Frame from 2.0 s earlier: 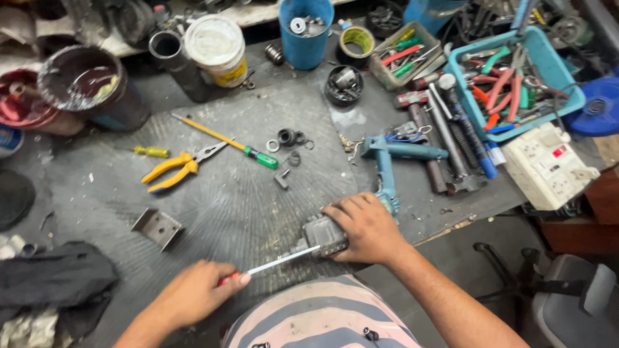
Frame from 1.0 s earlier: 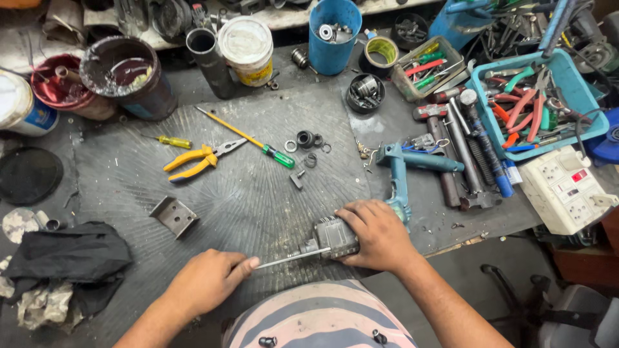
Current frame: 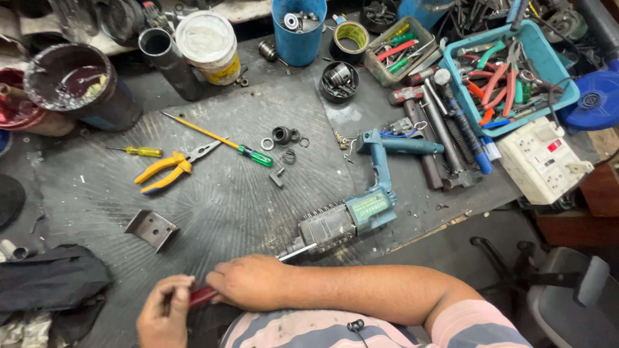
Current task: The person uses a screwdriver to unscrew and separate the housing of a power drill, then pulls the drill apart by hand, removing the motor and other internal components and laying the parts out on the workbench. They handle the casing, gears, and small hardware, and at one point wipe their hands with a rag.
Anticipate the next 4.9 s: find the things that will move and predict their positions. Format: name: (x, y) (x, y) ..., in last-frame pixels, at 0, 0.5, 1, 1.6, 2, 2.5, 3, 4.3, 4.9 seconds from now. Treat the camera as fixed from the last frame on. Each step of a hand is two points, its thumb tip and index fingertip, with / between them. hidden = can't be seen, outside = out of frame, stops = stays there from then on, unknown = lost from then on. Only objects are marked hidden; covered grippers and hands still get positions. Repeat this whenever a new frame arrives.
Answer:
red-handled long screwdriver: (232, 280) (238, 283) (237, 278) (244, 278) (245, 280) (216, 256) (190, 265) stops
grey ribbed gear housing: (325, 229) (325, 229) (325, 229) (325, 229) (325, 229) (325, 229) (321, 242) (292, 261) (283, 253)
teal drill motor housing with handle: (371, 205) (371, 205) (371, 205) (371, 205) (371, 205) (361, 211) (356, 222) (333, 252) (334, 245)
left hand: (181, 286)/(187, 280) (178, 294)/(186, 287) (182, 295)/(186, 281) (225, 296)/(212, 266) (239, 281)/(233, 275) (215, 259)/(200, 250) (315, 266)/(319, 213) (282, 289)/(287, 238) (154, 291)/(149, 270)
right hand: (217, 305)/(223, 286) (223, 304)/(225, 285) (220, 303)/(231, 282) (260, 276)/(260, 270) (290, 259)/(289, 232) (364, 246)/(355, 191) (363, 246)/(334, 204) (331, 281)/(321, 233) (320, 280)/(318, 224)

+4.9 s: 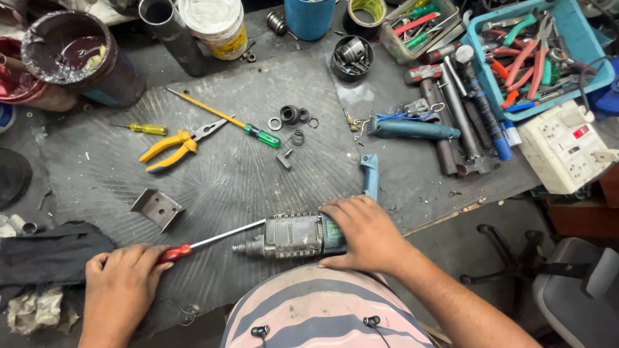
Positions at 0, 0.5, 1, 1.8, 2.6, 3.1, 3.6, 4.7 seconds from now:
red-handled long screwdriver: (196, 245) (173, 265) (202, 262) (199, 258) (202, 256) (204, 252) (205, 250) (140, 233)
grey ribbed gear housing: (289, 237) (293, 249) (295, 252) (290, 248) (290, 246) (290, 245) (290, 244) (246, 236)
teal drill motor housing with handle: (340, 230) (342, 235) (344, 237) (339, 234) (339, 232) (338, 231) (338, 229) (369, 227)
left hand: (162, 268)/(157, 248) (130, 286)/(129, 268) (170, 284)/(160, 262) (180, 274)/(170, 256) (182, 251)/(177, 244) (193, 263)/(192, 246) (224, 251)/(210, 222) (259, 262)/(260, 203)
right hand: (326, 264)/(325, 208) (331, 266)/(320, 220) (331, 266)/(321, 222) (329, 263)/(317, 217) (329, 260)/(315, 213) (330, 260)/(318, 207) (338, 256)/(322, 209) (365, 255)/(353, 207)

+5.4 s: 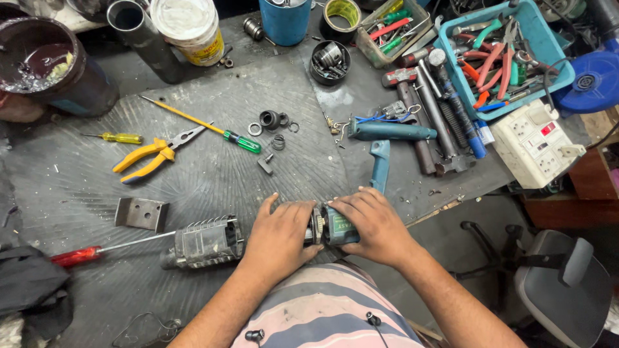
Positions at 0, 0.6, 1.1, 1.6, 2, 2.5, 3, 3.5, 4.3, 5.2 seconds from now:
teal drill motor housing with handle: (346, 222) (375, 209) (372, 220) (337, 244) (338, 230) (336, 248) (351, 243) (345, 248) (382, 202) (383, 193)
armature and gear assembly: (311, 226) (290, 228) (286, 217) (279, 214) stops
dark plastic baffle ring: hidden (361, 209) (369, 223) (331, 252) (275, 260) (210, 176) (198, 171) stops
motor stator with red windings: hidden hidden hidden hidden (336, 231) (334, 250) (350, 244) (343, 249) hidden hidden
left hand: (319, 250)/(313, 200) (295, 253)/(285, 204) (294, 247)/(284, 194) (328, 284)/(319, 263) (291, 280)/(263, 263) (234, 197)/(213, 174) (196, 257)/(195, 239) (264, 305)/(268, 283) (386, 234)/(357, 193) (304, 247)/(298, 232)
right hand: (345, 245)/(333, 203) (374, 232)/(364, 189) (357, 250)/(381, 204) (318, 275)/(336, 230) (322, 253)/(344, 215) (313, 272)/(346, 232) (320, 262)/(360, 224) (320, 257)/(354, 230) (408, 235)/(391, 202) (369, 210)/(388, 181)

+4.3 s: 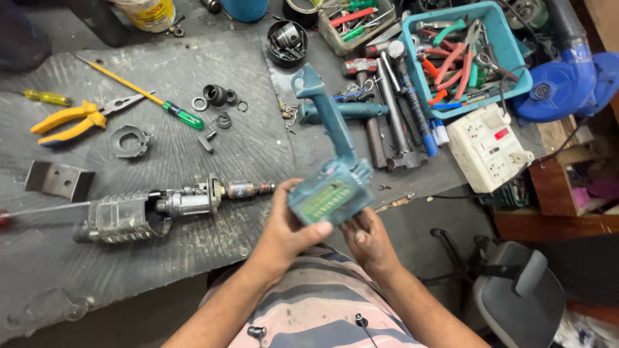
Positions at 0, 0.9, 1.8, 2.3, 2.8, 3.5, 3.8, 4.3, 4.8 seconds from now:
teal drill motor housing with handle: (331, 193) (340, 187) (345, 181) (345, 176) (326, 203) (329, 201) (376, 176) (383, 191) (381, 192)
motor stator with red windings: hidden hidden hidden hidden (329, 207) (334, 203) (382, 180) (389, 187) (396, 194)
red-headed hammer: (369, 108) (369, 108) (369, 108) (369, 108) (369, 108) (369, 108) (369, 108) (360, 111) (343, 100)
teal handle cover: (348, 111) (348, 111) (348, 111) (348, 111) (348, 111) (348, 111) (348, 111) (334, 111) (328, 80)
trigger switch with blue wires: (350, 92) (350, 92) (350, 92) (350, 92) (350, 92) (350, 92) (350, 92) (342, 90) (317, 80)
left hand: (325, 225)/(306, 182) (251, 236)/(247, 220) (260, 234)/(257, 224) (257, 235)/(256, 225) (271, 237)/(264, 219) (340, 231)/(327, 179) (388, 211)/(376, 158) (381, 144)/(343, 125) (358, 106)/(350, 103)
right hand: (353, 229)/(344, 196) (324, 203)/(345, 175) (330, 198)/(340, 178) (344, 183)/(349, 168) (344, 181)/(321, 199) (357, 206)/(361, 191) (350, 233)/(383, 183) (380, 218)/(396, 209) (364, 204)/(389, 199)

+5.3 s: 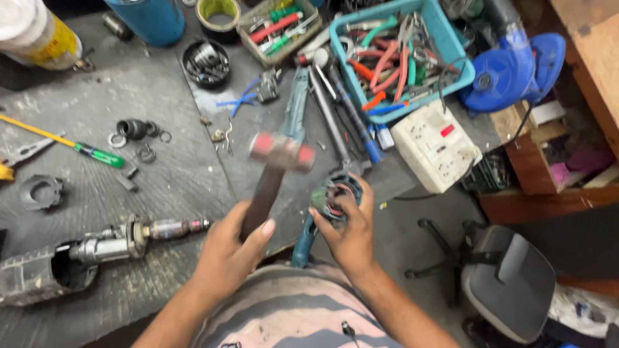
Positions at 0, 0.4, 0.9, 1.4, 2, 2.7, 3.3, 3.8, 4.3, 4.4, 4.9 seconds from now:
teal drill motor housing with handle: (335, 200) (251, 217) (215, 218) (215, 231) (239, 222) (270, 201) (261, 206) (219, 228) (215, 188) stops
motor stator with red windings: (340, 200) (264, 220) (243, 211) (240, 221) (261, 214) (295, 188) (280, 195) (281, 232) (313, 162) (302, 169) (209, 124)
red-headed hammer: (266, 191) (235, 343) (170, 340) (199, 254) (171, 267) (207, 254) (200, 282) (194, 270) (193, 274) (190, 275) (185, 273)
left hand: (272, 224)/(265, 213) (216, 316)/(205, 294) (206, 324)/(196, 317) (210, 292)/(193, 282) (192, 283)/(170, 267) (215, 274)/(201, 260) (212, 297)/(197, 275) (211, 276)/(193, 257) (200, 285)/(186, 265) (199, 287)/(185, 264) (203, 280)/(181, 250)
right hand: (309, 214)/(330, 203) (268, 228)/(272, 223) (264, 211)/(264, 210) (270, 210)/(270, 215) (275, 221)/(270, 212) (319, 209)/(279, 169) (302, 221)/(277, 185) (294, 245)/(288, 203) (352, 142)/(314, 143) (337, 151)/(305, 149) (213, 137)/(222, 96)

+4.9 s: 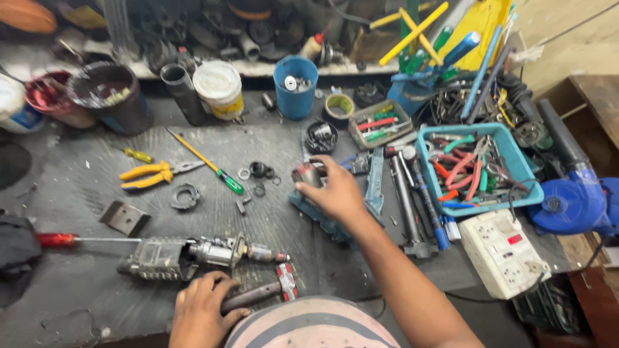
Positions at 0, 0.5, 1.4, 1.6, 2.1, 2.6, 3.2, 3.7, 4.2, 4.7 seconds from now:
grey ribbed gear housing: (159, 259) (159, 259) (159, 259) (159, 259) (159, 259) (159, 259) (149, 277) (91, 288) (162, 265) (166, 262)
teal drill motor housing with handle: (331, 222) (331, 222) (406, 203) (411, 200) stops
armature and gear assembly: (237, 251) (237, 251) (237, 251) (237, 251) (235, 249) (236, 252) (228, 260) (226, 257) (252, 265) (269, 261)
motor stator with red windings: (309, 177) (279, 147) stops
red-headed hammer: (242, 299) (239, 300) (243, 298) (239, 299) (87, 333) (30, 319) stops
left hand: (246, 315)/(237, 278) (244, 316)/(235, 279) (247, 310)/(236, 290) (249, 311)/(241, 289) (103, 342)/(81, 336) (155, 307)/(141, 276) (155, 308)/(155, 257) (110, 313)/(68, 267) (157, 295)/(167, 244) (249, 290)/(240, 267)
right hand: (300, 188)/(316, 160) (282, 170)/(301, 148) (378, 226)/(439, 208) (326, 252)/(348, 215) (268, 280)/(281, 227) (259, 278)/(267, 233) (255, 284)/(265, 248) (246, 286)/(258, 248) (266, 292)/(275, 257) (285, 283)/(293, 251)

